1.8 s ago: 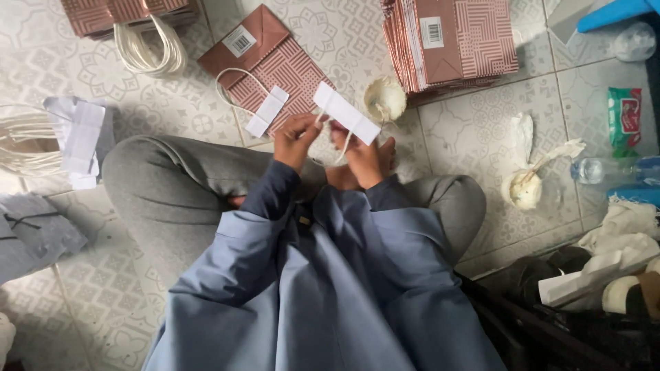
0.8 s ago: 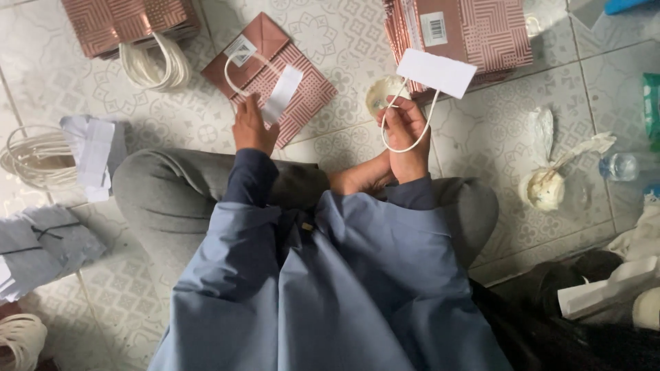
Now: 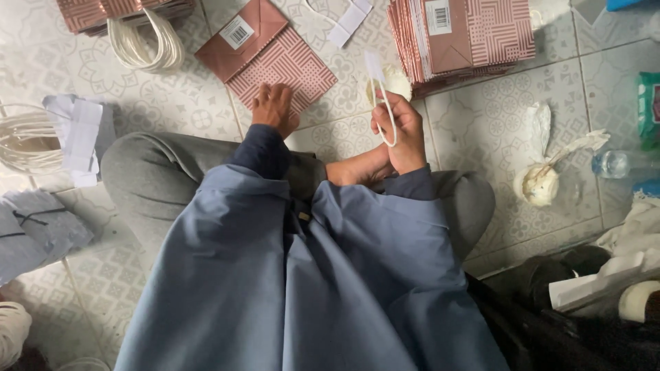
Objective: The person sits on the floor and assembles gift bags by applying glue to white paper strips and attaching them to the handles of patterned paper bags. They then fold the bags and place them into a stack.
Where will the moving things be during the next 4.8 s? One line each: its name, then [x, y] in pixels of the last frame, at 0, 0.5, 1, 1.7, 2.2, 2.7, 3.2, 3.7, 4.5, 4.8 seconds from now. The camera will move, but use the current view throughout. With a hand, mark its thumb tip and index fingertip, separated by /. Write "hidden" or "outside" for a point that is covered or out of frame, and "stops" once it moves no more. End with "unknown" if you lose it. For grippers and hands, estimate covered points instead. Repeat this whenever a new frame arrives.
white cord handle with paper strip: [381, 95] [303, 125] [311, 111] [308, 118] [310, 120] [312, 121] [310, 120] [310, 121] [315, 125] [316, 129]
left hand: [296, 121]/[290, 95] [277, 96]/[276, 92] [281, 98]/[280, 95] [284, 104]/[284, 104] [286, 108]/[284, 108] [289, 110]/[287, 109] [289, 113]/[288, 112] [289, 113]/[289, 111] [294, 120]/[294, 107] [311, 101]/[307, 98]
right hand: [375, 108]/[375, 92] [330, 126]/[319, 115] [341, 119]/[329, 105] [329, 117]/[316, 103] stops

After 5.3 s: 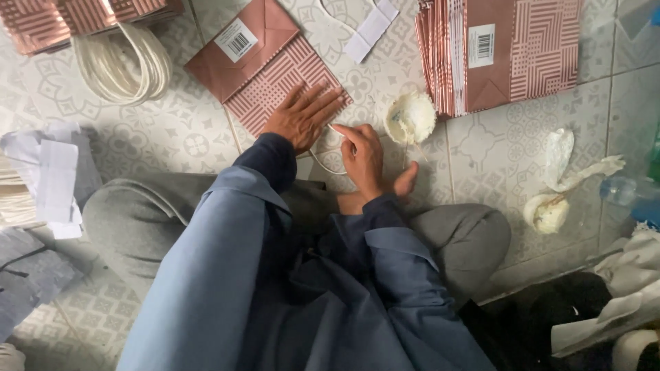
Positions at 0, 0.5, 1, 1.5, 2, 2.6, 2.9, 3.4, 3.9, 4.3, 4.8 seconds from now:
white cord handle with paper strip: [329, 153] [332, 154] [332, 154] [332, 154] [345, 151] [329, 148] [329, 148] [329, 148] [329, 148] [329, 148] [317, 122]
white cord handle with paper strip: [360, 21] [360, 21] [360, 21] [360, 21] [360, 21] [347, 22] [344, 33] [328, 24] [372, 60] [431, 109] [370, 183]
rose-gold patterned paper bag: [269, 75] [269, 75] [269, 75] [269, 75] [253, 86] [264, 66] [271, 67] [271, 67] [271, 67] [271, 67] [270, 60]
left hand: [321, 121]/[342, 98] [323, 123]/[344, 97] [327, 126]/[343, 99] [335, 132]/[345, 100] [252, 127]/[247, 99] [308, 136]/[306, 131] [310, 135]/[309, 130] [312, 132]/[314, 126] [303, 134]/[310, 126] [292, 134]/[298, 115] [285, 126]/[294, 114]
right hand: [343, 140]/[333, 125] [346, 111]/[352, 88] [346, 111]/[348, 87] [352, 102]/[349, 94] [293, 170]/[284, 170] outside outside [337, 26]/[347, 18] [387, 29]/[384, 41] [454, 161]/[458, 149] [394, 191]/[393, 180]

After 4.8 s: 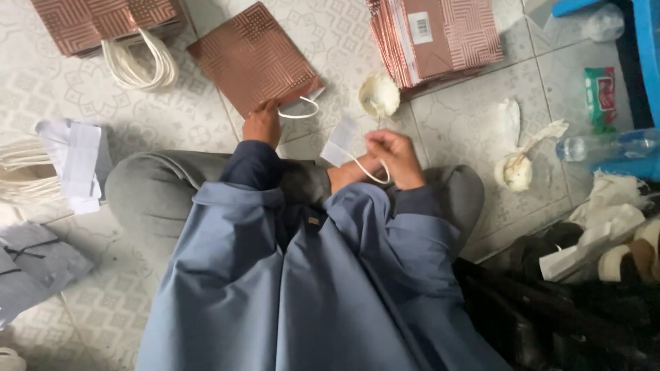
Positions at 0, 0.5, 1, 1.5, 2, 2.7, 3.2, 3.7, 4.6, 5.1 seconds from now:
white cord handle with paper strip: [299, 107] [294, 99] [296, 100] [296, 103] [298, 106] [300, 108] [302, 113] [305, 118] stops
white cord handle with paper strip: [350, 149] [310, 122] [308, 124] [305, 127] [306, 130] stops
right hand: [369, 142]/[367, 134] [328, 120]/[325, 115] [322, 115]/[319, 110] [315, 117]/[313, 112] stops

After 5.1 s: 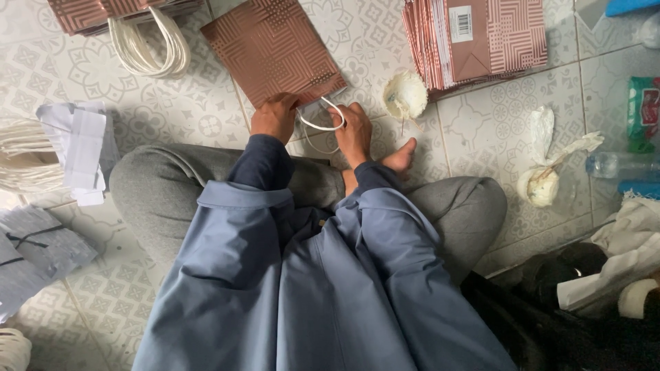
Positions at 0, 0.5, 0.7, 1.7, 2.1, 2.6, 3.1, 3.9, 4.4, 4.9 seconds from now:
white cord handle with paper strip: [322, 115] [323, 116] [323, 116] [328, 127] [325, 129] hidden hidden [315, 127] [323, 135] [331, 143]
white cord handle with paper strip: [322, 133] [322, 133] [323, 134] [326, 130] [325, 131] hidden hidden [315, 130] [324, 138] [332, 146]
rose-gold patterned paper bag: [274, 53] [275, 53] [274, 53] [272, 50] [272, 50] [272, 50] [274, 46] [277, 45] [278, 58] [291, 70]
left hand: [293, 111]/[297, 100] [294, 111]/[298, 100] [294, 111]/[298, 100] [334, 65]/[330, 38] [340, 67]/[334, 36] [330, 53]/[319, 28] [326, 45]/[312, 17] [294, 60]/[281, 31] [290, 100]/[248, 76] [280, 124]/[254, 99]
right hand: [334, 116]/[330, 112] [333, 115]/[330, 111] [334, 116]/[330, 111] [334, 115]/[329, 105] [334, 115]/[331, 106] [327, 109]/[329, 107] [331, 102]/[332, 84] [324, 107]/[325, 89] [323, 115]/[330, 94] [346, 100]/[348, 88]

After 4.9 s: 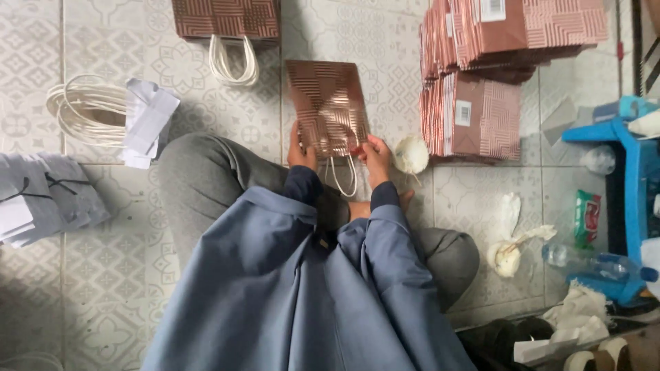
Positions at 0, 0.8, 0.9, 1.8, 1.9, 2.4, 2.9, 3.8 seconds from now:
white cord handle with paper strip: [344, 175] [240, 57] [243, 59] hidden hidden hidden hidden hidden
white cord handle with paper strip: [344, 177] [241, 60] [243, 62] hidden hidden hidden hidden hidden
rose-gold patterned paper bag: [328, 108] outside outside outside stops
rose-gold patterned paper bag: [487, 116] [487, 116] [487, 116] [487, 116] [487, 116] [487, 116] [508, 112] [464, 95]
left hand: [308, 147]/[294, 121] [192, 19]/outside [199, 19]/outside [347, 82]/[344, 54] [400, 108]/[408, 88] [455, 141]/[455, 114] [472, 133]/[471, 109] [391, 125]/[386, 93]
right hand: [364, 144]/[367, 136] [280, 21]/[284, 4] [273, 25]/[277, 12] [438, 116]/[449, 98] [471, 134]/[485, 118] [515, 151]/[538, 152] [532, 148]/[544, 142] [496, 163]/[493, 156]

